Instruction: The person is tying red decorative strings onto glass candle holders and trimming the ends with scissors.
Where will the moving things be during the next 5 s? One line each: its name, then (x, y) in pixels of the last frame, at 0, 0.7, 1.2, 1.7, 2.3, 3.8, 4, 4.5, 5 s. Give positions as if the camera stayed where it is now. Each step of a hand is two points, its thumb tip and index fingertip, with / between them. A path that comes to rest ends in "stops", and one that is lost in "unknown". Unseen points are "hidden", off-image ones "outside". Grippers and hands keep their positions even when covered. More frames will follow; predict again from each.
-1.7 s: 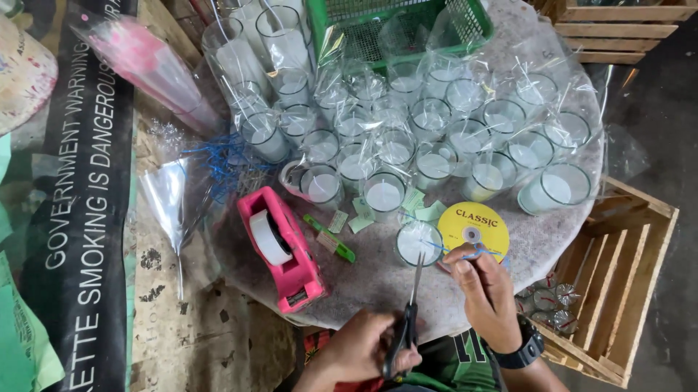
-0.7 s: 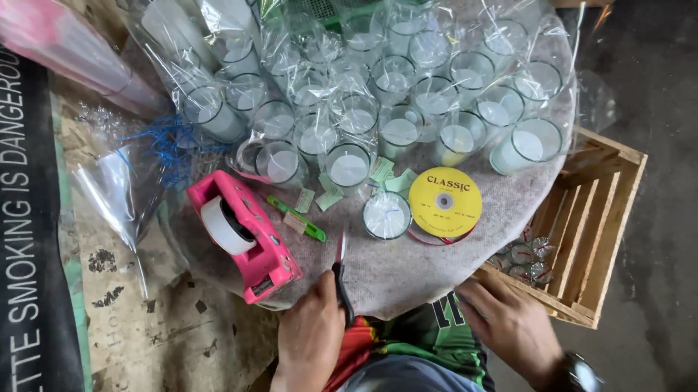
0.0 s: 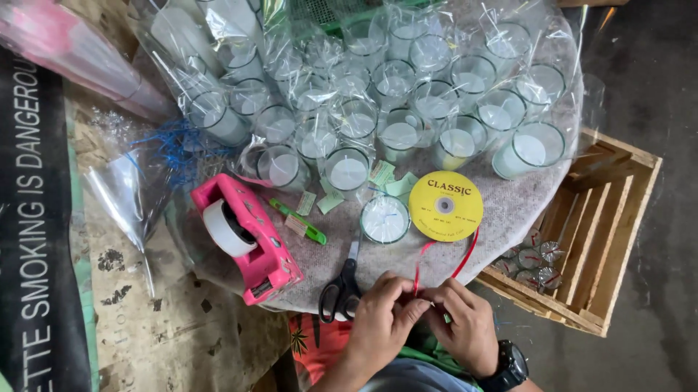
red ribbon: (419, 272) (368, 283) (372, 276) (414, 250) (397, 253) (393, 251) (397, 255) (390, 256) (391, 244)
left hand: (424, 300)/(414, 293) (341, 262)/(348, 262) (352, 230)/(353, 226) (360, 233)/(353, 225) (390, 270)/(392, 269) (398, 264)/(398, 261) (392, 264)/(387, 265) (391, 261)/(390, 261) (388, 247)/(381, 245)
right hand: (424, 302)/(424, 300) (383, 256)/(393, 198) (401, 250)/(399, 216) (407, 218)/(411, 218) (405, 251)/(406, 248) (414, 253)/(394, 231) (409, 248)/(390, 247) (405, 254)/(399, 243) (399, 249)/(398, 252)

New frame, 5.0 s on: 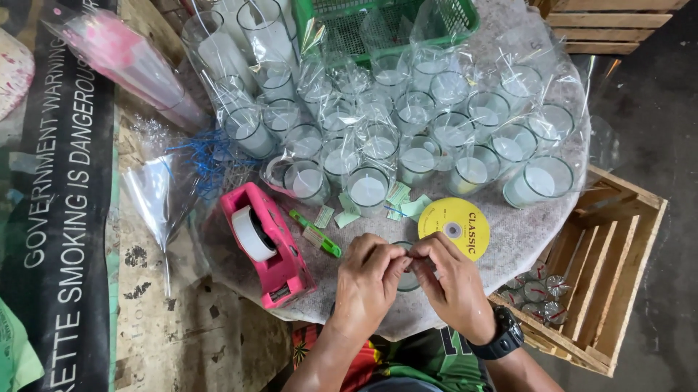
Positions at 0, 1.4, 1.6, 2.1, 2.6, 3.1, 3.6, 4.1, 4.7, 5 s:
black-handled scissors: (334, 309) (334, 309) (334, 309) (334, 309) (334, 309) (334, 309) (334, 309) (334, 309) (352, 291) (359, 337)
red ribbon: (408, 254) (392, 271) (393, 282) (404, 275) (394, 274) (392, 275) (392, 279) (394, 285) (409, 280) (416, 270)
left hand: (406, 255)/(399, 253) (384, 291)/(374, 296) (388, 293)/(380, 296) (392, 294)/(383, 299) (391, 293)/(377, 301) (393, 294)/(382, 303) (403, 307)/(391, 312) (388, 335)/(388, 324) (350, 327)/(343, 285) (371, 375)/(375, 335)
right hand: (416, 259)/(415, 262) (398, 266)/(403, 252) (396, 268)/(402, 260) (421, 263)/(412, 259) (401, 267)/(404, 260) (400, 260)/(405, 262) (396, 250)/(396, 258) (408, 265)/(412, 238) (410, 287)/(428, 254) (427, 269)/(424, 261)

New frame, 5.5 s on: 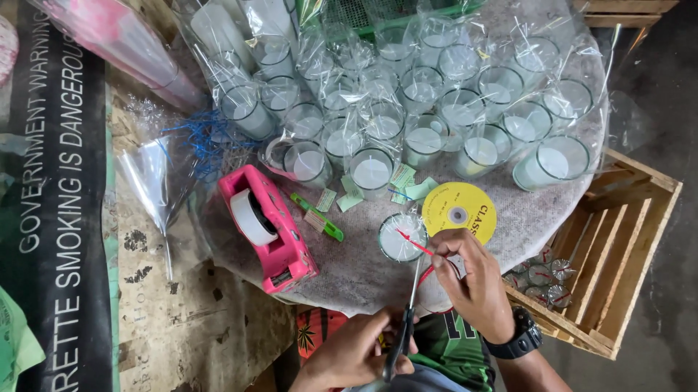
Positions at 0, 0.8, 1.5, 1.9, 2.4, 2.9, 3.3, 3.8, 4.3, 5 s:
black-handled scissors: (407, 318) (391, 308) (359, 280) (356, 271) (364, 272) (355, 262) (347, 262) stops
red ribbon: (426, 256) (478, 294) stops
cellophane-wrapped glass candle: (402, 236) (402, 236) (402, 236) (402, 236) (402, 236) (415, 246) (557, 224) (521, 193) stops
cellophane-wrapped glass candle: (552, 163) (552, 163) (552, 163) (552, 163) (552, 163) (552, 163) (552, 163) (559, 161) (566, 269) (413, 251)
left hand: (413, 369)/(417, 325) (403, 346)/(402, 303) (357, 306)/(348, 287) (369, 294)/(351, 282) (372, 297)/(353, 252) (383, 306)/(366, 268) (379, 293)/(358, 262) (483, 310)/(478, 294) (465, 315)/(459, 295) (190, 161)/(194, 152)
right hand: (440, 256)/(437, 257) (476, 243)/(473, 237) (631, 350)/(635, 343) (539, 387)/outside (473, 301)/(470, 271) (404, 269)/(429, 218) (529, 239)/(602, 207) (548, 193)/(628, 158) (562, 294)/(588, 253) (403, 284)/(427, 230)

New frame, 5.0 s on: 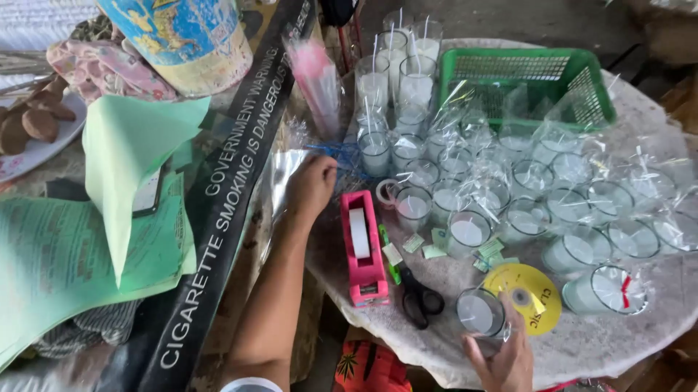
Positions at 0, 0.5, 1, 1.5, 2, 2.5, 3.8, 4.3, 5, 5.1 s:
left hand: (329, 172)/(334, 166) (352, 166)/(351, 166) (322, 91)/(325, 92) (373, 203)/(372, 203) (440, 283)/(474, 270) (438, 272)/(449, 263) (471, 304)/(461, 312) (480, 310)/(474, 310) (471, 313)/(465, 305) (470, 310)/(465, 309)
right hand: (465, 337)/(504, 294) (461, 335)/(505, 296) (460, 336)/(504, 300) (476, 348)/(515, 297) (535, 326)/(513, 311) (594, 339)/(591, 307) (501, 307)/(490, 300) (498, 316)/(493, 303) (494, 323)/(489, 313) (490, 327)/(491, 323)

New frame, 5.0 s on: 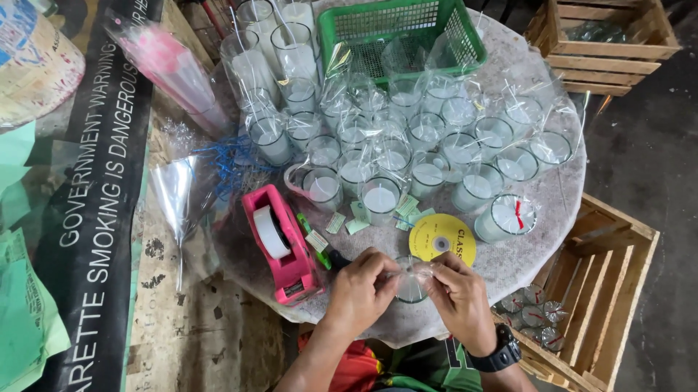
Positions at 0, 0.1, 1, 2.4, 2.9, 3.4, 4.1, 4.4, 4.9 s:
cellophane-wrapped glass candle: (410, 281) (410, 282) (404, 283) (404, 287) (408, 281) (404, 265) (421, 260) (421, 239) (418, 248)
left hand: (400, 277)/(392, 272) (398, 274)/(394, 275) (398, 279)/(397, 276) (404, 259)/(411, 252) (388, 246)/(380, 247) (403, 299)/(405, 312) (434, 294)/(430, 295) (441, 298)/(447, 300) (418, 291)/(410, 258)
right hand: (423, 279)/(417, 271) (421, 283)/(421, 279) (410, 282)/(414, 282) (402, 284)/(399, 283) (418, 272)/(417, 278) (434, 247)/(419, 249) (467, 250)/(450, 248) (468, 236)/(449, 239) (453, 251)/(442, 251)

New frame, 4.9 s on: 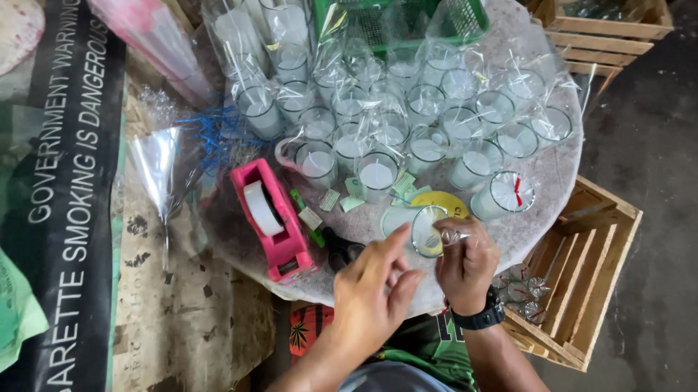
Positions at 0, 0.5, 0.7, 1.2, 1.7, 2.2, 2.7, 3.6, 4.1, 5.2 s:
cellophane-wrapped glass candle: (418, 228) (426, 224) (423, 223) (414, 236) (420, 227) (416, 227) (407, 235) (403, 260) stops
left hand: (419, 271)/(412, 237) (406, 265)/(416, 257) (413, 267)/(421, 267) (439, 253)/(442, 244) (442, 283)/(432, 277) (440, 277)/(438, 282) (432, 286)/(430, 286) (384, 282)/(385, 295) (389, 294)/(390, 300) (408, 276)/(412, 273)
right hand: (453, 230)/(442, 230) (471, 228)/(456, 226) (477, 224)/(461, 223) (461, 241)/(441, 235) (466, 228)/(455, 226) (468, 229)/(452, 228) (446, 236)/(433, 232) (405, 249)/(405, 247) (414, 257)/(417, 245) (420, 258)/(405, 252)

